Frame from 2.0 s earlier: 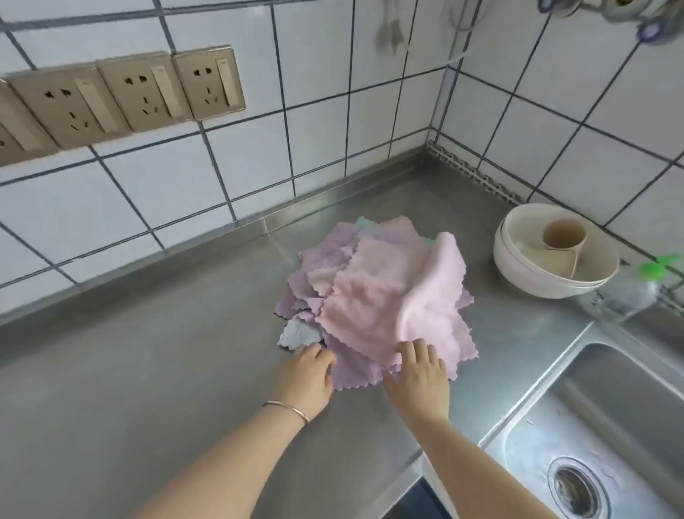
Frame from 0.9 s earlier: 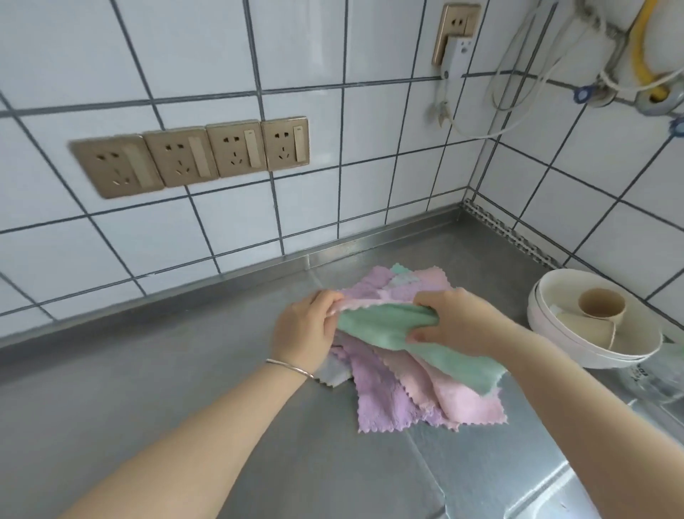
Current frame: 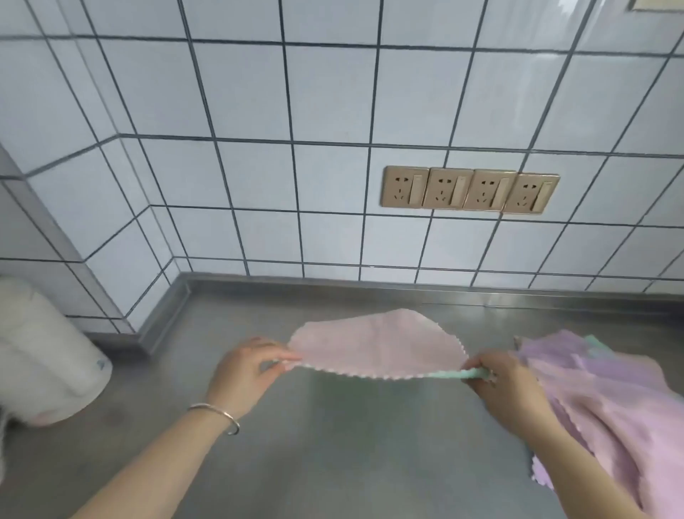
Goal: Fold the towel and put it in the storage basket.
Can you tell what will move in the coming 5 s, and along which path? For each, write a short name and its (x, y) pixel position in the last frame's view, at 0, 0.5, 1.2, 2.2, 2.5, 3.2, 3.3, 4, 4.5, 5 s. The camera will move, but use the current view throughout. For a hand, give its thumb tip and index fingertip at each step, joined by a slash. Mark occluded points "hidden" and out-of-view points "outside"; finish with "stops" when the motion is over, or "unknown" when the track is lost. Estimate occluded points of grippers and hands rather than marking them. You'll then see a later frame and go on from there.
pink and green towel: (379, 346) (368, 442) (369, 443) (363, 470) (363, 455) (363, 449) (363, 451) (364, 451) (354, 445) (329, 433)
left hand: (295, 363)/(309, 353) outside outside (281, 466)/(279, 471) (287, 424)/(289, 427) (291, 407)/(287, 415) (293, 407)/(286, 413) (367, 465)/(363, 419) (370, 401)/(367, 421) (313, 403)/(308, 418)
right hand: (465, 382)/(461, 375) outside outside (443, 475)/(439, 479) (435, 432)/(434, 436) (430, 415)/(434, 426) (428, 415)/(435, 418) (423, 452)/(429, 456) (395, 429)/(394, 408) (335, 496)/(336, 427)

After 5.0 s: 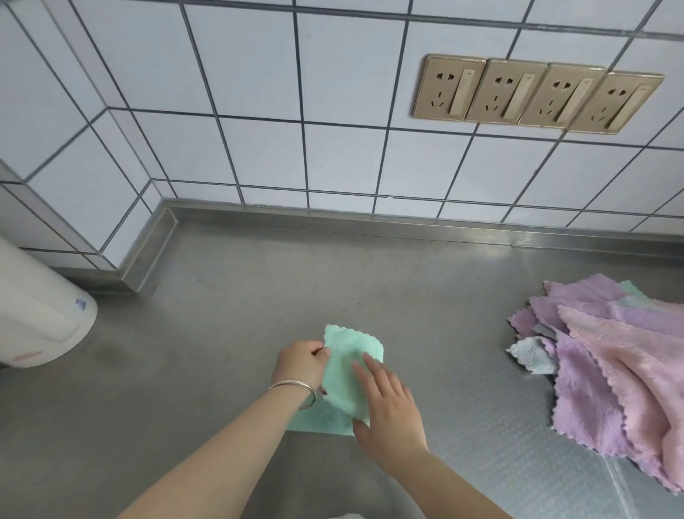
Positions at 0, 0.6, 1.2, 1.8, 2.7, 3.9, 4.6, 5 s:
pink and green towel: (342, 380) (331, 387) (339, 389) (336, 390) (350, 383) outside hidden hidden
left hand: (324, 349)/(320, 367) (293, 365)/(294, 369) (319, 381)/(314, 355) (319, 381)/(304, 346) (321, 364)/(324, 378) outside unknown
right hand: (349, 444)/(350, 375) (365, 454)/(348, 383) (352, 404)/(355, 380) (353, 381)/(363, 342) (380, 368)/(369, 371) outside unknown

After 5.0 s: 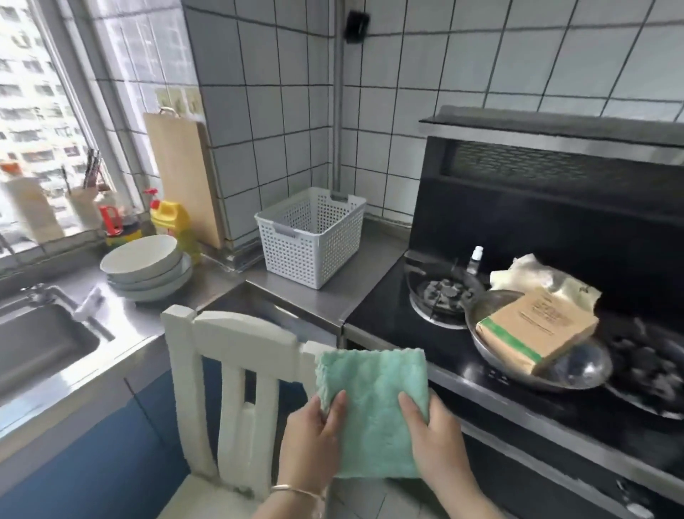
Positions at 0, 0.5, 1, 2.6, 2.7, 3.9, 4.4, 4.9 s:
pink and green towel: (373, 411) (367, 275) (364, 211) (321, 233) (322, 233) (325, 219) (325, 219) (331, 212)
white perforated storage basket: (312, 237) (312, 237) (312, 237) (312, 237) (312, 237) (312, 237) (316, 232) (321, 225)
left hand: (342, 389)/(346, 406) (351, 263)/(354, 277) (347, 204)/(351, 215) (302, 240)/(296, 242) (302, 231)/(301, 235) (280, 188)/(275, 186) (281, 219)/(286, 220) (265, 209)/(273, 209)
right hand: (400, 391)/(396, 389) (386, 269)/(384, 267) (382, 218)/(376, 215) (335, 227)/(335, 228) (335, 230)/(335, 230) (341, 189)/(338, 186) (344, 191)/(343, 184) (350, 186)/(358, 188)

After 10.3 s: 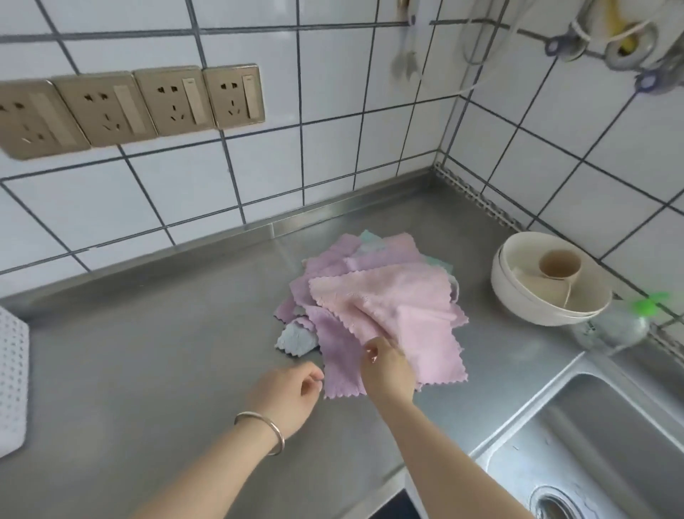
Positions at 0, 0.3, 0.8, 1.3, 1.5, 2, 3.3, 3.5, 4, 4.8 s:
pink and green towel: (404, 316) (403, 313) (400, 333) (258, 365) (124, 334) (142, 418) (190, 437) (190, 440) (174, 440) (175, 430)
left hand: (315, 378)/(323, 375) (308, 378)/(316, 376) (339, 317)/(342, 281) (108, 356)/(105, 356) outside outside (61, 403)/(78, 418) (62, 413)/(65, 414) outside outside
right hand: (374, 350)/(370, 345) (373, 335)/(373, 335) (343, 303)/(332, 306) (197, 285)/(216, 284) (135, 253)/(162, 244) (277, 448)/(239, 431) (258, 337)/(253, 346) (256, 334)/(259, 338) (255, 472)/(247, 462) (279, 448)/(271, 442)

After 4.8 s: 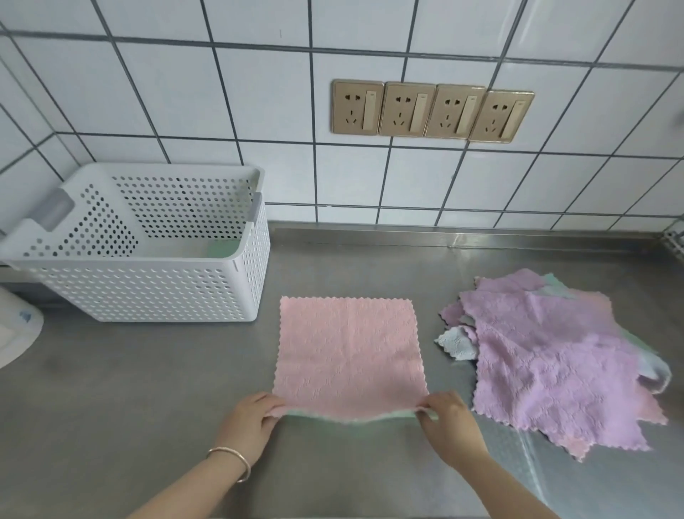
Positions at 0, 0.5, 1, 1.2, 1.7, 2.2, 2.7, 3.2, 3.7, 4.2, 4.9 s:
pink and green towel: (348, 361) (353, 397) (355, 383) (355, 379) (355, 377) (354, 373) (353, 374) (355, 377) (354, 375) (331, 367) (312, 373)
left hand: (278, 414)/(288, 409) (273, 415)/(269, 425) (283, 363)/(286, 370) (285, 350)/(293, 353) (288, 345)/(287, 358) (286, 343)/(274, 343) (296, 385)/(295, 353) (349, 386)/(344, 359) (364, 412)/(372, 355) (364, 323)/(361, 345) (280, 351)/(281, 360)
right hand: (419, 424)/(416, 416) (426, 412)/(430, 415) (414, 365)/(411, 367) (412, 354)/(410, 353) (412, 347)/(416, 349) (416, 347)/(429, 346) (421, 380)/(426, 354) (431, 391)/(431, 390) (421, 386)/(426, 388) (364, 353)/(361, 337) (341, 430)/(335, 377)

